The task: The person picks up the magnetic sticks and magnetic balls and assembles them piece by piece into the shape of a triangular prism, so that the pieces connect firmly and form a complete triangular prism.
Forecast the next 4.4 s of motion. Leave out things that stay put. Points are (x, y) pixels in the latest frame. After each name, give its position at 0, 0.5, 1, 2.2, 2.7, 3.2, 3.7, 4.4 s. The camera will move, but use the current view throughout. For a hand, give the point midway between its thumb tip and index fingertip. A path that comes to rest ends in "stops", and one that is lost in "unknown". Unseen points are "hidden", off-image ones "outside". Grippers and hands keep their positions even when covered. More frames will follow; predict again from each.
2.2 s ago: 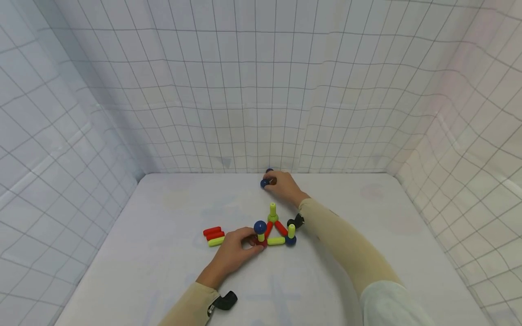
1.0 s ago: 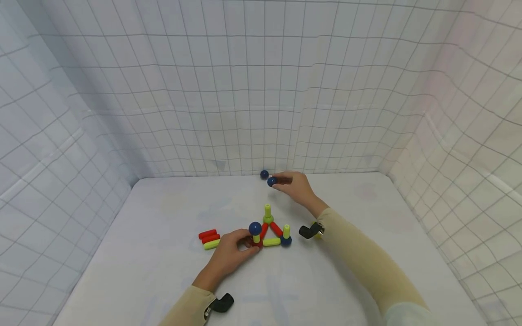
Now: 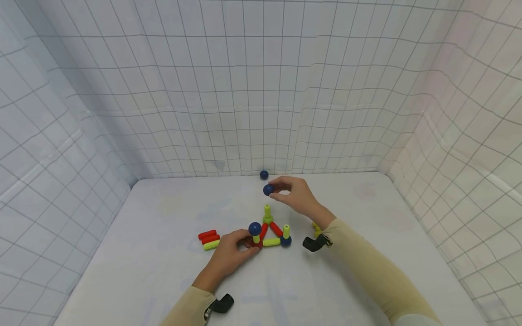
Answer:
blue magnetic ball: (268, 189) (268, 195) (267, 199) stops
right hand: (262, 190) (261, 196) (259, 199) (259, 202) (262, 197) (265, 185) (266, 176) (261, 170)

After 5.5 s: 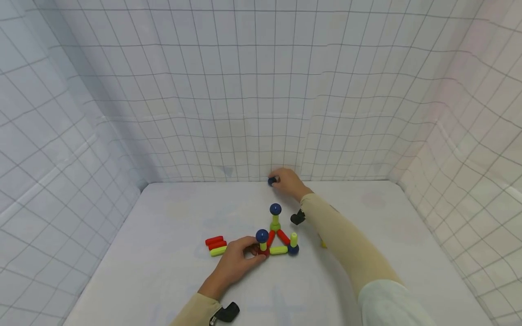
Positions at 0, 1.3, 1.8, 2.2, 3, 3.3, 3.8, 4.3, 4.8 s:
blue magnetic ball: (272, 181) (276, 184) (279, 183) (280, 183) (287, 188) (289, 191) (293, 204) (295, 214) (295, 225)
right hand: (263, 181) (269, 186) (271, 184) (272, 184) (279, 189) (281, 193) (285, 204) (287, 215) (287, 226)

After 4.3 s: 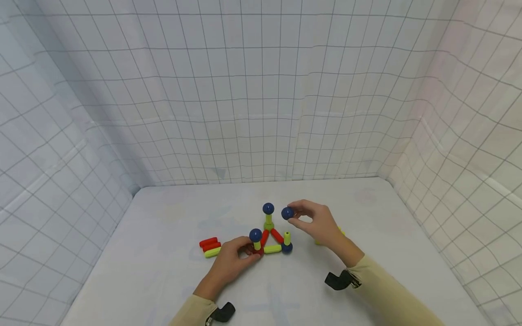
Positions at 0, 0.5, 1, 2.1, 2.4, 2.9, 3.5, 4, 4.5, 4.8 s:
blue magnetic ball: (287, 213) (288, 223) (288, 228) stops
long yellow magnetic stick: (326, 229) (326, 229) (326, 229) (326, 229) (326, 229) (326, 229) (325, 227) (323, 222) (321, 217) (320, 207)
right hand: (279, 214) (280, 224) (279, 230) (303, 213) (312, 210) (318, 218) (318, 226) (314, 223) (311, 219) (308, 208)

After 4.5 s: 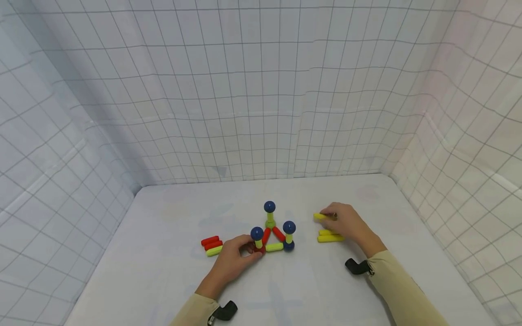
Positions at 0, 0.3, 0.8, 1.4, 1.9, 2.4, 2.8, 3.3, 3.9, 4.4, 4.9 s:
long yellow magnetic stick: (323, 217) (320, 206) (306, 200) (289, 201) (272, 209) (270, 222) (271, 229) (273, 234) (272, 238) stops
right hand: (313, 217) (309, 206) (295, 200) (278, 201) (263, 210) (261, 223) (262, 230) (265, 235) stops

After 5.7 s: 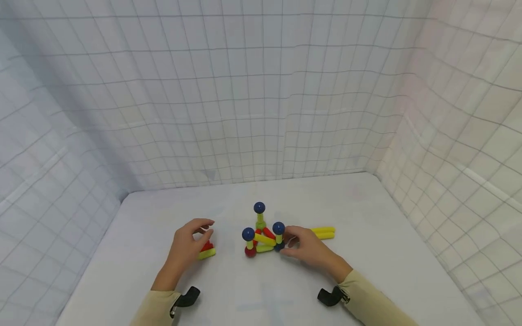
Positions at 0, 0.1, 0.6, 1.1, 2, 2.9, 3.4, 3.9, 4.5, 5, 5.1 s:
short red magnetic stick: (200, 243) (200, 243) (201, 244) (199, 243) (220, 225) (265, 228) stops
left hand: (205, 228) (198, 227) (192, 241) (189, 244) (213, 228) (257, 229) (257, 231) (258, 229) (238, 240) (245, 245) (244, 244)

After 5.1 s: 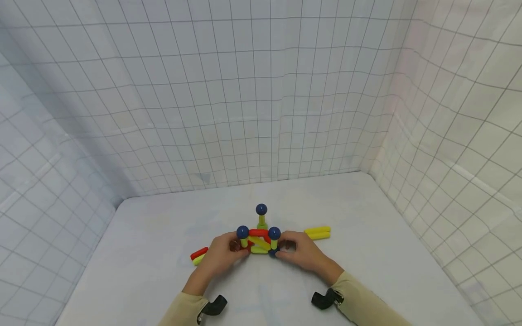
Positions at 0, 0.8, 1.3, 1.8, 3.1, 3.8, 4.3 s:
blue magnetic ball: (261, 209) (273, 215) (275, 223) (272, 230) (273, 230) stops
blue magnetic ball: (274, 233) (267, 243) (257, 248) (247, 251) (246, 250) (245, 245) (245, 245)
long yellow magnetic stick: (259, 242) (255, 243) (248, 243) hidden hidden hidden hidden
short red magnetic stick: (259, 233) (255, 233) (250, 235) (244, 236) (245, 234) (248, 229) (248, 229)
left hand: (241, 247) (237, 239) (236, 237) (234, 235) (238, 262) stops
right hand: (267, 250) (262, 257) (256, 262) (248, 267) (306, 215) (306, 228) (305, 230)

